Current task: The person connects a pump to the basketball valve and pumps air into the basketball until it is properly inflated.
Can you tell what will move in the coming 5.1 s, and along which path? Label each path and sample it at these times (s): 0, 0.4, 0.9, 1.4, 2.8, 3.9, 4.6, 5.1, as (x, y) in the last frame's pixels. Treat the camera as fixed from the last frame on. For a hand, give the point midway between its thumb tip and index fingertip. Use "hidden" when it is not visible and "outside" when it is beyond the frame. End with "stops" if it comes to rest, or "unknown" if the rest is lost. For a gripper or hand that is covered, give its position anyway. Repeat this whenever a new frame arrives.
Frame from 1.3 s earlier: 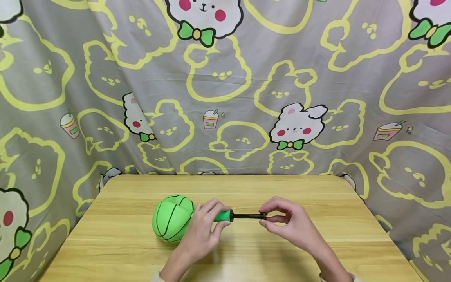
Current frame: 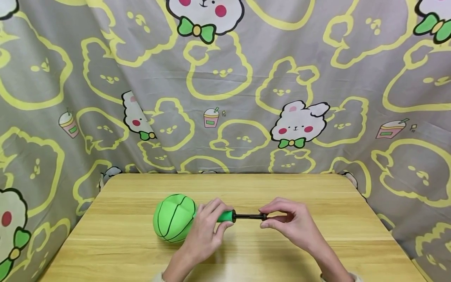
right hand: (262, 220) (252, 222) (245, 224) (248, 225) (274, 217) (245, 224) (255, 221) (270, 214)

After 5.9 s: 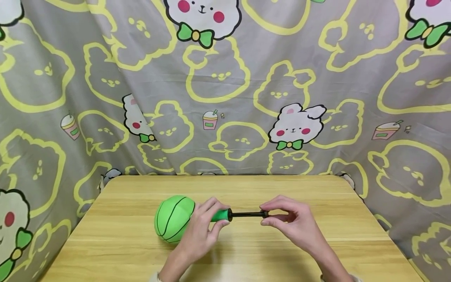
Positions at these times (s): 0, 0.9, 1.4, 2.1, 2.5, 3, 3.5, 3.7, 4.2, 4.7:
left hand: (232, 217) (238, 224) (235, 222) (228, 217) (230, 218) (233, 220) (237, 225) (237, 225) (233, 222) (229, 218)
right hand: (264, 217) (243, 224) (255, 223) (272, 218) (272, 218) (257, 221) (243, 226) (243, 226) (256, 222) (269, 218)

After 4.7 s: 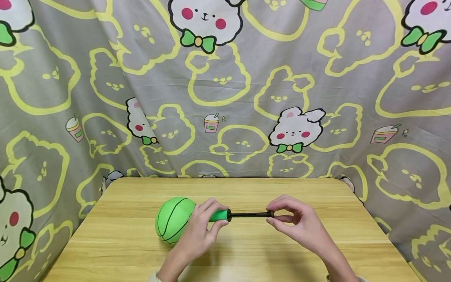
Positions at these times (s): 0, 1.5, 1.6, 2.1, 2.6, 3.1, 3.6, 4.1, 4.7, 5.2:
left hand: (230, 219) (235, 223) (236, 224) (238, 227) (238, 226) (233, 222) (229, 219) (232, 220) (236, 222) (239, 226)
right hand: (270, 219) (255, 223) (253, 223) (244, 226) (248, 226) (260, 222) (271, 219) (273, 219) (258, 221) (246, 225)

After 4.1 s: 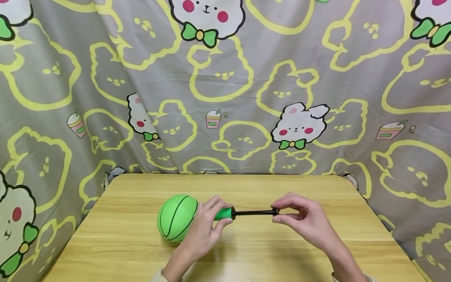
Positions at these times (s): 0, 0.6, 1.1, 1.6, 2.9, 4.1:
left hand: (234, 217) (238, 219) (241, 224) (238, 222) (231, 215) (241, 223)
right hand: (275, 217) (260, 219) (248, 223) (251, 222) (272, 215) (247, 222)

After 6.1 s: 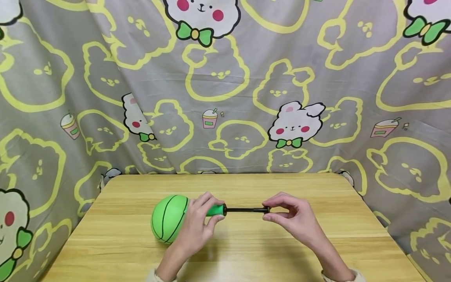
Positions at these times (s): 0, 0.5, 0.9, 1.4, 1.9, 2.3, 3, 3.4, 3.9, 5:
green and black hand pump: (223, 210) (228, 214) (230, 216) (232, 219) (229, 214) (225, 211) (223, 210) (226, 214) (230, 219) (224, 212)
left hand: (226, 213) (233, 218) (236, 221) (239, 223) (233, 218) (227, 215) (227, 214) (230, 217) (237, 223) (227, 216)
right hand: (266, 215) (257, 217) (250, 220) (245, 224) (257, 218) (267, 216) (267, 216) (257, 217) (244, 223) (260, 219)

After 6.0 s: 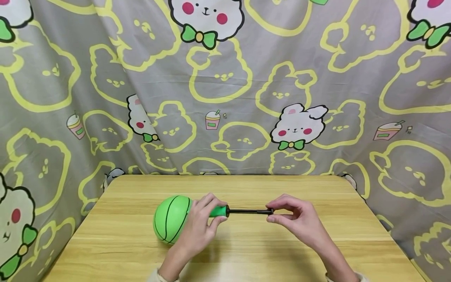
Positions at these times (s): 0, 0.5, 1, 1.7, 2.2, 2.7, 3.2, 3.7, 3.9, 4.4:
green and black hand pump: (225, 211) (227, 213) (231, 218) (232, 219) (227, 214) (225, 211) (226, 213) (231, 219) stops
left hand: (228, 215) (231, 217) (237, 222) (237, 224) (229, 217) (228, 215) (231, 217) (237, 222) (240, 225) (236, 223)
right hand: (269, 216) (263, 216) (250, 222) (251, 224) (266, 219) (270, 217) (263, 217) (251, 222) (246, 224) (252, 223)

